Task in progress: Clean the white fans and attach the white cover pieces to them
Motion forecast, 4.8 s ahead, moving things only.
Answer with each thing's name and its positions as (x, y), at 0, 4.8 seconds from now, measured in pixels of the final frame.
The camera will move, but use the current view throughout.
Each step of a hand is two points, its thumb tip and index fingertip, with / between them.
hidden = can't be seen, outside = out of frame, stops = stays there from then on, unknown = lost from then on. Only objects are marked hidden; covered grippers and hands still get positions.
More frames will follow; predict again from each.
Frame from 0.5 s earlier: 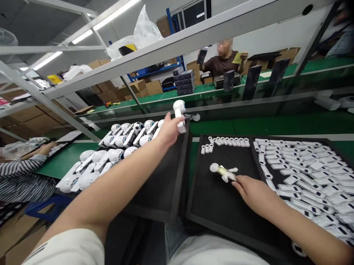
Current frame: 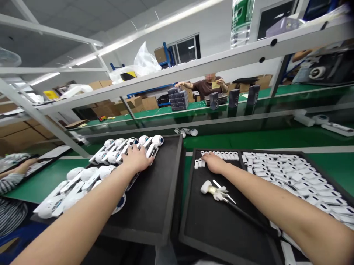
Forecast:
cloth-padded hammer: (224, 197) (237, 163)
white handheld fan: (154, 146) (193, 170)
small white cover piece: (204, 154) (196, 173)
left hand: (156, 152)/(150, 147) (204, 200)/(199, 182)
right hand: (202, 165)/(201, 159) (233, 170)/(232, 181)

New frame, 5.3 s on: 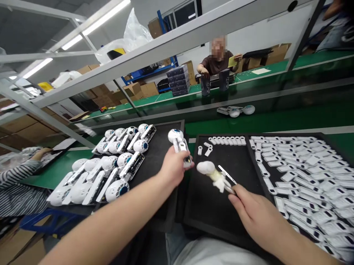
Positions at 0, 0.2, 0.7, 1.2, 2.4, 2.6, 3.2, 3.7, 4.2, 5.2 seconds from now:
cloth-padded hammer: (222, 183) (227, 176) (223, 182) (223, 182) (223, 182) (223, 182) (223, 182) (223, 182) (223, 182) hidden
white handheld fan: (180, 147) (171, 116) (196, 110) stops
white handheld fan: (117, 191) (118, 190) (119, 190) (108, 166) (236, 134) (228, 136) (214, 135) (221, 136) (227, 144) (226, 140)
small white cover piece: (208, 145) (208, 145) (208, 143) (210, 148) (251, 147) (235, 147) (217, 136) hidden hidden (239, 145)
left hand: (192, 149)/(185, 146) (180, 117)/(177, 113) (138, 165)/(128, 154) (126, 166)/(99, 152) (234, 170)/(222, 134) (229, 169)/(219, 135) (219, 159)/(218, 141) (222, 164)/(219, 137) (224, 170)/(224, 144) (230, 166)/(221, 141)
right hand: (229, 192)/(235, 204) (236, 181)/(240, 189) (207, 146)/(210, 144) (214, 152)/(211, 146) (230, 151)/(233, 149) (224, 154)/(225, 150) (227, 177)/(228, 164) (232, 164)/(231, 157) (221, 159)/(221, 155) (235, 166)/(232, 158)

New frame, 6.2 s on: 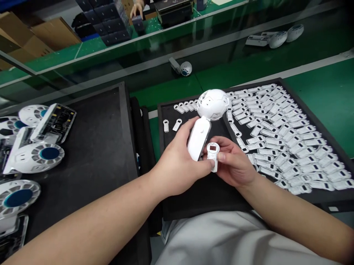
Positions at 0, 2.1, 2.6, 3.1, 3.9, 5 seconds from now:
cloth-padded hammer: hidden (209, 151) (215, 153) (209, 182) stops
white handheld fan: (205, 123) hidden (132, 81) hidden hidden hidden
white handheld fan: (49, 122) (49, 122) (49, 122) (49, 122) (74, 132) (200, 151)
small white cover piece: (212, 157) (165, 122) (161, 116) hidden hidden hidden
small white cover piece: (177, 124) hidden hidden (173, 127) (194, 145) (202, 164)
left hand: (212, 160)/(200, 120) (175, 137)/(170, 110) (174, 132)/(161, 109) (97, 81)/(72, 57) (77, 140)/(62, 127) (215, 202)/(217, 152)
right hand: (215, 155)/(211, 143) (225, 169)/(218, 167) (226, 166)/(220, 161) (184, 135)/(178, 129) (209, 148)/(198, 141) (218, 159)/(203, 160)

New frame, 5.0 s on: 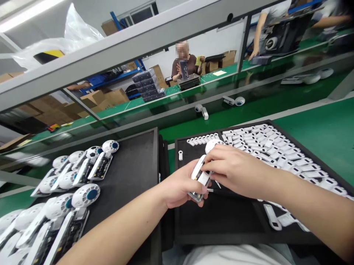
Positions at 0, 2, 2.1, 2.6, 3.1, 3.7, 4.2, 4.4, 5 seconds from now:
cloth-padded hammer: (211, 191) hidden (206, 159) (214, 172) (200, 193) stops
white handheld fan: (204, 169) (177, 145) (179, 151) (171, 147) (208, 103) stops
white handheld fan: (105, 158) (105, 158) (105, 158) (105, 158) (105, 158) (111, 153) (197, 136) (200, 141) (194, 141)
small white cover piece: (204, 177) (183, 155) (183, 157) (177, 152) hidden hidden hidden hidden hidden
small white cover piece: (180, 155) (180, 155) (180, 155) (180, 155) (180, 155) (184, 166) (203, 157) (201, 157) (198, 159)
left hand: (207, 192)/(211, 167) (193, 164)/(186, 153) (194, 166)/(187, 155) (181, 154)/(180, 149) (141, 136)/(132, 123) (124, 158)/(120, 155) (204, 164)/(193, 137) (206, 169)/(194, 139) (204, 169)/(191, 139)

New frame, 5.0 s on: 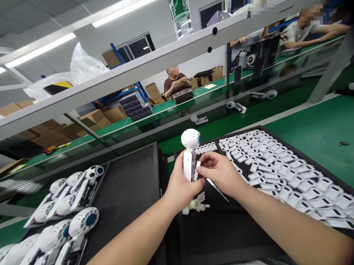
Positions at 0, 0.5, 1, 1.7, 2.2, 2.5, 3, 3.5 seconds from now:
cloth-padded hammer: (204, 205) (204, 205) (230, 165) (227, 180) (209, 199) (210, 214) stops
white handheld fan: (190, 153) (170, 152) (167, 151) (170, 149) (167, 150) (172, 140) stops
small white cover piece: (196, 170) (177, 158) (176, 157) (178, 159) hidden hidden hidden hidden
left hand: (204, 179)/(189, 151) (185, 167)/(177, 151) (185, 170)/(177, 152) (175, 161)/(176, 152) (175, 157)/(171, 152) (143, 142)/(137, 138) unknown
right hand: (196, 169)/(200, 164) (210, 215)/(206, 200) (222, 176)/(219, 180) (219, 191)/(217, 197) (219, 206)/(223, 216) (199, 175)/(201, 173) (187, 165)/(187, 159) (181, 164)/(181, 159)

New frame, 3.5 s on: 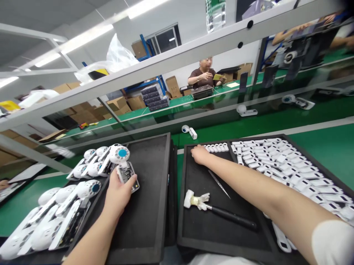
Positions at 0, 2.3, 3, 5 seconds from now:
cloth-padded hammer: (209, 207) (209, 167) (213, 179) (215, 210)
metal tweezers: (220, 184) hidden hidden (208, 164)
white handheld fan: hidden (182, 138) (186, 138) (178, 150)
small white cover piece: (194, 151) (185, 145) (189, 149) (180, 160)
right hand: (189, 156)/(191, 151) (216, 172)/(217, 180) (222, 190)/(227, 200) (216, 164)/(213, 165)

